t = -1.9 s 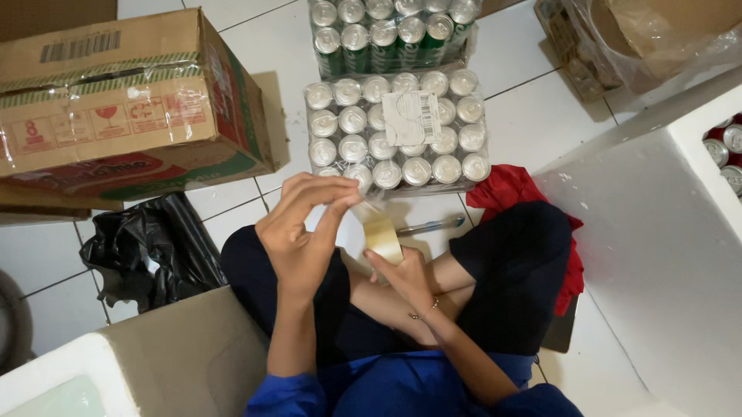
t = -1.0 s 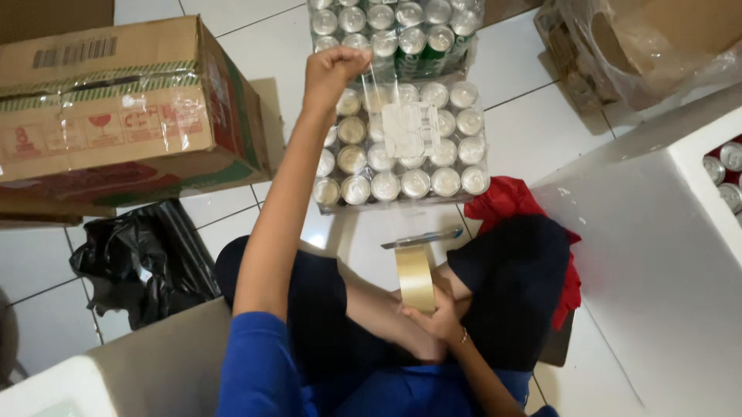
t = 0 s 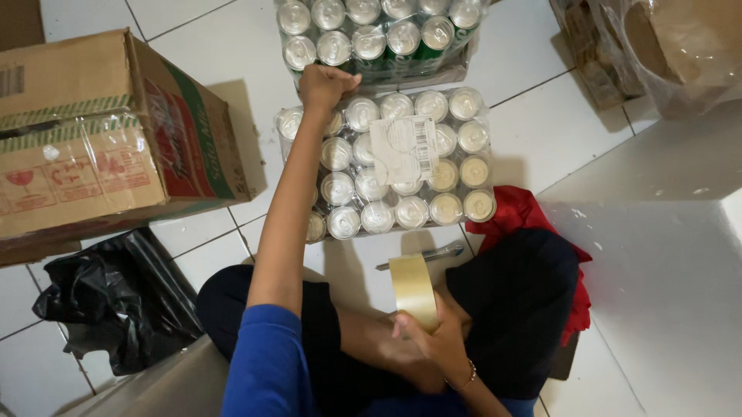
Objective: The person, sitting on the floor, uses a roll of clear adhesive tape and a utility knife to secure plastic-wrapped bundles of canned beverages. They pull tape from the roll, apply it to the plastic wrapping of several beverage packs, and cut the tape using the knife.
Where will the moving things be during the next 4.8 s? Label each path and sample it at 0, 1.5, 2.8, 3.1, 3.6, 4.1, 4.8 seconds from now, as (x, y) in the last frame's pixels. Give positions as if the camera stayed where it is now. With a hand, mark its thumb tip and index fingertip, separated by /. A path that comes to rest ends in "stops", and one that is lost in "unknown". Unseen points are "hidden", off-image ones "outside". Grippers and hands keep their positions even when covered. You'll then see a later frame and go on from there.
roll of clear yellowish tape: (413, 292) (390, 260) (393, 270) (392, 269) (393, 274) (399, 283) (407, 275)
blue and clear utility knife: (431, 255) (431, 255) (431, 255) (431, 255) (454, 242) (447, 246) (454, 253)
left hand: (368, 77)/(358, 83) (439, 103)/(386, 126) (392, 245)/(382, 258) (386, 248)/(388, 243) (402, 254)/(404, 246) (404, 260)/(406, 251) (405, 251)/(401, 241)
right hand: (400, 322)/(406, 311) (394, 260)/(383, 274) (395, 249)/(393, 268) (428, 265)/(422, 252) (451, 248)/(443, 239) (463, 256)/(437, 246) (433, 249)/(412, 248)

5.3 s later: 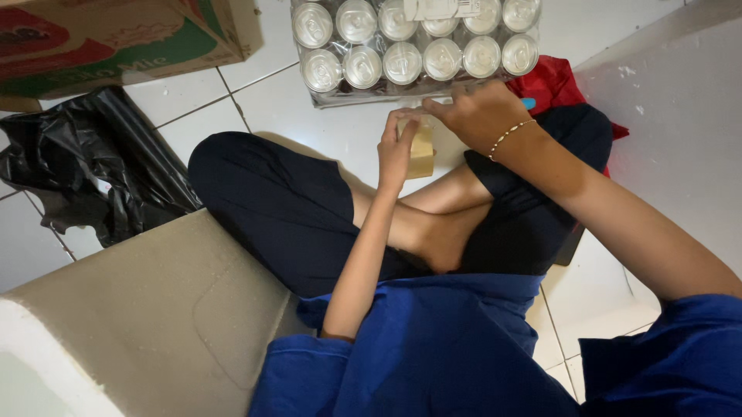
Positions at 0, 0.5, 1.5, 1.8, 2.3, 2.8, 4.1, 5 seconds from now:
roll of clear yellowish tape: (419, 151) (417, 152) (404, 165) (387, 175) (393, 184) (440, 179) (457, 152) (471, 150)
blue and clear utility knife: (481, 107) (470, 108) hidden hidden (439, 144) stops
left hand: (416, 124)/(417, 122) (416, 125)/(419, 126) (414, 143)/(414, 131) (398, 156)/(400, 145) (402, 166)/(403, 158) (468, 175)/(471, 170) (508, 99)/(518, 100) (645, 125)/(632, 124)
right hand: (451, 112)/(433, 109) (443, 115)/(431, 111) (441, 130)/(435, 122) (410, 147)/(400, 134) (408, 133)/(393, 124) (412, 225)/(425, 218) (456, 157)/(441, 166) (457, 192)/(465, 176)

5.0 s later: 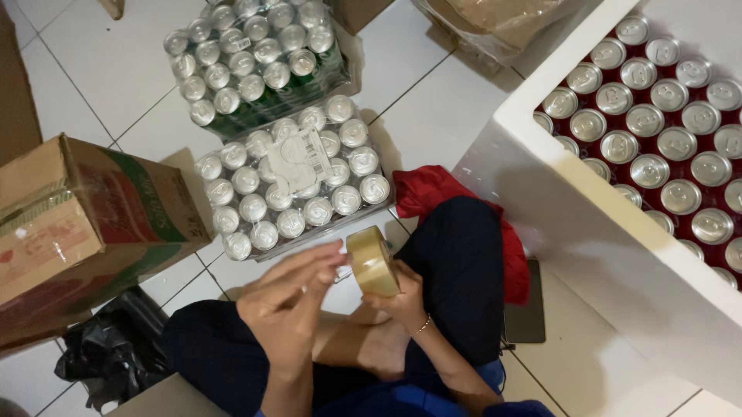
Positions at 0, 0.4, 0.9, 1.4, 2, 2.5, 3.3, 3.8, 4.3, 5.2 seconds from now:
roll of clear yellowish tape: (372, 263) (369, 267) (376, 273) (413, 270) (412, 235) (420, 232) (416, 229) (409, 227) (399, 231) (388, 235)
left hand: (335, 270)/(342, 266) (322, 311)/(325, 304) (272, 144)/(284, 149) (331, 49)/(330, 40) (320, 80)/(334, 83) (347, 99)/(323, 100) (412, 142)/(380, 156) (408, 163)/(385, 160) (398, 161)/(381, 155) (398, 189)/(393, 172)
right hand: (364, 305)/(380, 284) (365, 280)/(371, 281) (376, 321)/(385, 282) (400, 295)/(410, 271) (405, 245)/(410, 228) (415, 240)/(417, 227) (402, 235)/(414, 234) (407, 211)/(412, 225) (406, 205)/(408, 224) (391, 225)/(392, 234)

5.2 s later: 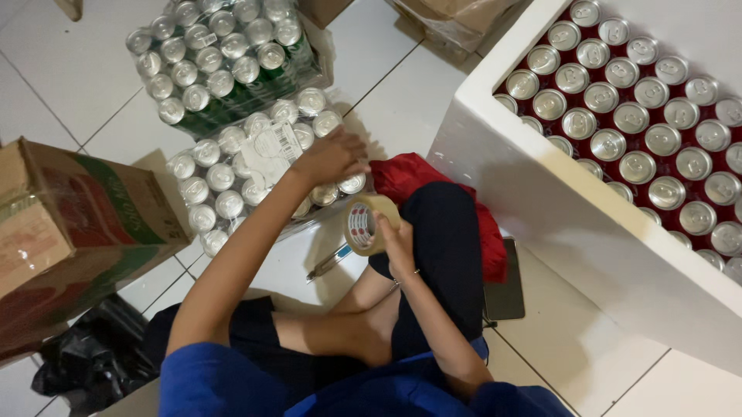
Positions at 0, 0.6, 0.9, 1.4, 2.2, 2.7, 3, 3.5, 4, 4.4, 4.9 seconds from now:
roll of clear yellowish tape: (372, 225) (370, 221) (372, 224) (363, 235) (353, 250) (349, 246) (354, 247) (364, 245) (364, 250) (339, 279) (260, 259)
blue and clear utility knife: (333, 259) (333, 259) (333, 259) (333, 259) (370, 228) (393, 209) (434, 200) (408, 224) (400, 218) (419, 194) (403, 154)
left hand: (379, 178)/(373, 162) (364, 189)/(364, 156) (362, 226)/(363, 208) (376, 265)/(366, 263) (372, 283)/(355, 277) (359, 266)/(345, 265) (364, 271)/(356, 277) (375, 272)/(369, 275) (375, 275)/(366, 285) (347, 298)/(343, 307) (246, 283)/(238, 264)
right hand: (375, 214)/(376, 223) (356, 243)/(398, 207) (376, 241)/(391, 200) (365, 238)/(371, 203) (348, 246)/(354, 226) (404, 210)/(401, 210) (461, 212)/(451, 197) (431, 244)/(398, 224) (419, 235)/(387, 222) (447, 217)/(410, 195) (394, 173)/(414, 150)

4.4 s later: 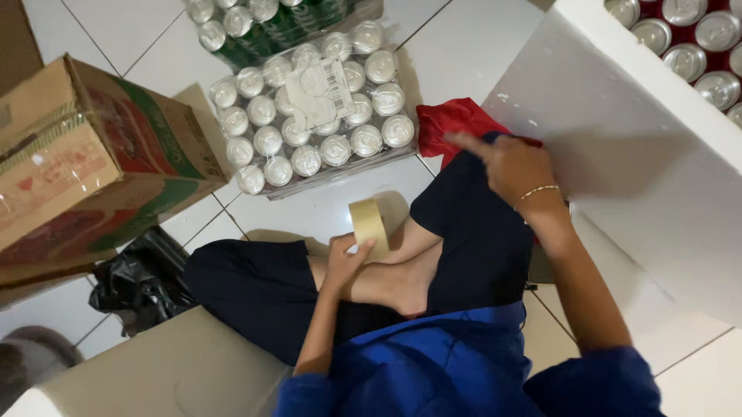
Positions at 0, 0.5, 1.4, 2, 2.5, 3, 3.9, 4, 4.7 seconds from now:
roll of clear yellowish tape: (369, 228) (291, 200) (335, 172) (408, 193) (378, 208) (392, 179) (361, 217) (360, 222) (332, 198)
blue and clear utility knife: (464, 144) (448, 99) (435, 108) stops
left hand: (377, 248)/(372, 257) (278, 223)/(270, 204) (346, 206)/(340, 186) (333, 193)/(324, 164) (358, 182)/(360, 174) (377, 135)/(375, 139) (338, 255)/(357, 253) (336, 253)/(361, 252) (327, 236)/(331, 233)
right hand: (493, 169)/(455, 142) (438, 118)/(464, 93) (394, 191)/(392, 172) (401, 246)/(403, 234) (387, 256)/(385, 228) (400, 198)/(398, 208) (374, 12)/(359, 9) outside/(356, 27) (440, 49)/(421, 49)

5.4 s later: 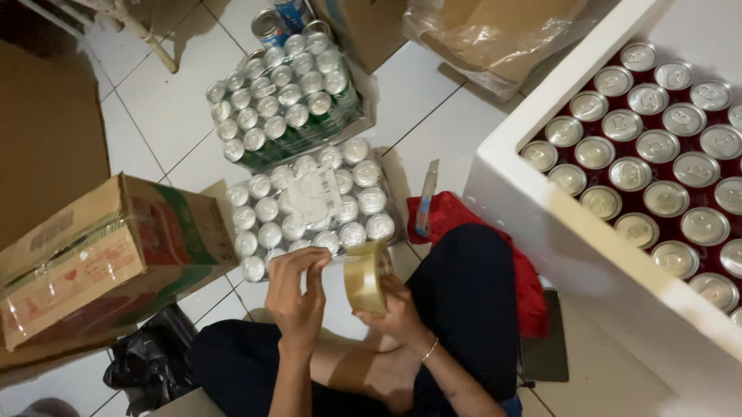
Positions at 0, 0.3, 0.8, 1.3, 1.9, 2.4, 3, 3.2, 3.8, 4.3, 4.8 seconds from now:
roll of clear yellowish tape: (368, 278) (381, 272) (370, 289) (366, 285) (392, 265) (357, 298) (384, 302) (417, 300) (429, 267) stops
left hand: (319, 263)/(326, 265) (341, 246)/(349, 248) (323, 237)/(324, 242) (308, 246)/(312, 247) (368, 343)/(361, 331) (264, 365)/(273, 372) (306, 196)/(302, 203) (389, 104)/(380, 118) (367, 133)/(367, 127) (358, 145)/(357, 142) (353, 159)/(352, 140)
right hand: (355, 315)/(364, 300) (364, 301)/(384, 307) (349, 311)/(374, 313) (346, 310)/(367, 315) (401, 287)/(386, 283) (350, 361)/(360, 321) (375, 346)/(398, 306) (421, 318)/(449, 290) (449, 245)/(440, 241) (438, 248)/(432, 240) (431, 249)/(430, 239)

